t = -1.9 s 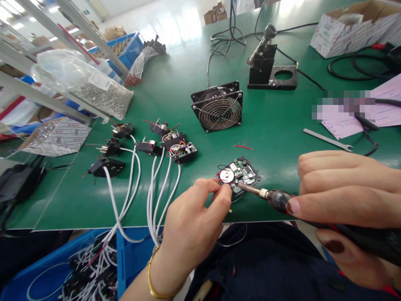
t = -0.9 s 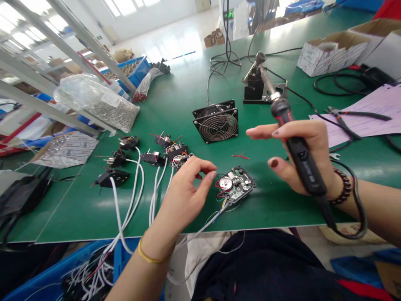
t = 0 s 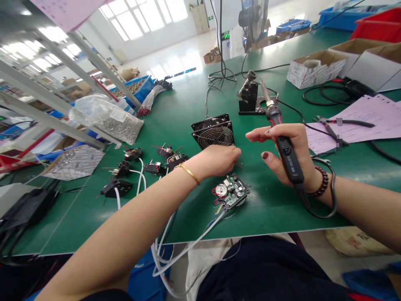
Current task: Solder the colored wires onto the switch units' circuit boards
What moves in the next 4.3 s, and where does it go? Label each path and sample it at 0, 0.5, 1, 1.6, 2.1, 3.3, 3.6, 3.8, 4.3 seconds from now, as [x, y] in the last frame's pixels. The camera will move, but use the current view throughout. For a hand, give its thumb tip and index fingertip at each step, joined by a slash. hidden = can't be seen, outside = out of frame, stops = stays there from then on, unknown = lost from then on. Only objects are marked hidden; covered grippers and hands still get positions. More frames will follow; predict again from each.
black and red soldering iron: [282, 142] [244, 180] [245, 183] [245, 183] [245, 184] [259, 194] [257, 187] [250, 189] [251, 198]
short red wire: [239, 162] [201, 213] [212, 214] [214, 213] [219, 221] [227, 203] [229, 205] [233, 211] [235, 212]
left hand: [228, 162]/[230, 164] [197, 207]/[204, 211] [209, 213]/[214, 212] [207, 213]/[215, 214] [212, 221]/[221, 220] [226, 198]/[237, 198] [228, 202]/[236, 213] [231, 204]/[241, 220] [232, 205]/[243, 221]
right hand: [261, 156]/[264, 140] [239, 208]/[230, 191] [236, 209]/[228, 191] [236, 206]/[228, 189] [234, 207]/[226, 189] [253, 212]/[245, 220] [245, 202]/[239, 206] [244, 208]/[236, 215] [245, 210]/[240, 218]

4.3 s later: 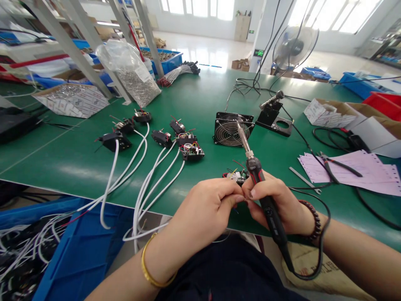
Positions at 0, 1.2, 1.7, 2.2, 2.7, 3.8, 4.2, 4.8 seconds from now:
black and red soldering iron: [262, 191] [316, 221] [313, 220] [317, 184] [274, 188] [333, 155] [342, 164] [325, 168]
short red wire: [244, 197] [240, 186] [240, 186] [239, 187] [237, 181] hidden hidden hidden
left hand: [238, 193]/[244, 210] [235, 187]/[239, 200] [235, 187]/[239, 200] [233, 185]/[242, 193] [231, 182]/[237, 189] [229, 177]/[235, 182] stops
right hand: [248, 202]/[250, 202] [323, 245]/[307, 224] [313, 240]/[294, 217] [290, 195]/[296, 178] [255, 191]/[250, 183] [306, 155]/[293, 148] [328, 153]/[307, 171] [292, 163]/[296, 177]

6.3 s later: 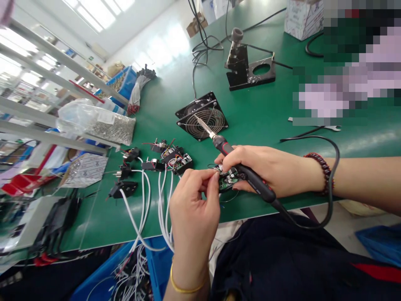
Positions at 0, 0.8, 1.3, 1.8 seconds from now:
black and red soldering iron: [238, 165] [238, 165] [261, 153] [249, 170]
left hand: [213, 176]/[219, 180] [206, 200]/[213, 202] [216, 176]/[223, 179] [216, 174]/[222, 179]
right hand: [233, 187]/[222, 177] [232, 190]/[222, 179] [245, 170]/[234, 174] [240, 183]/[225, 184]

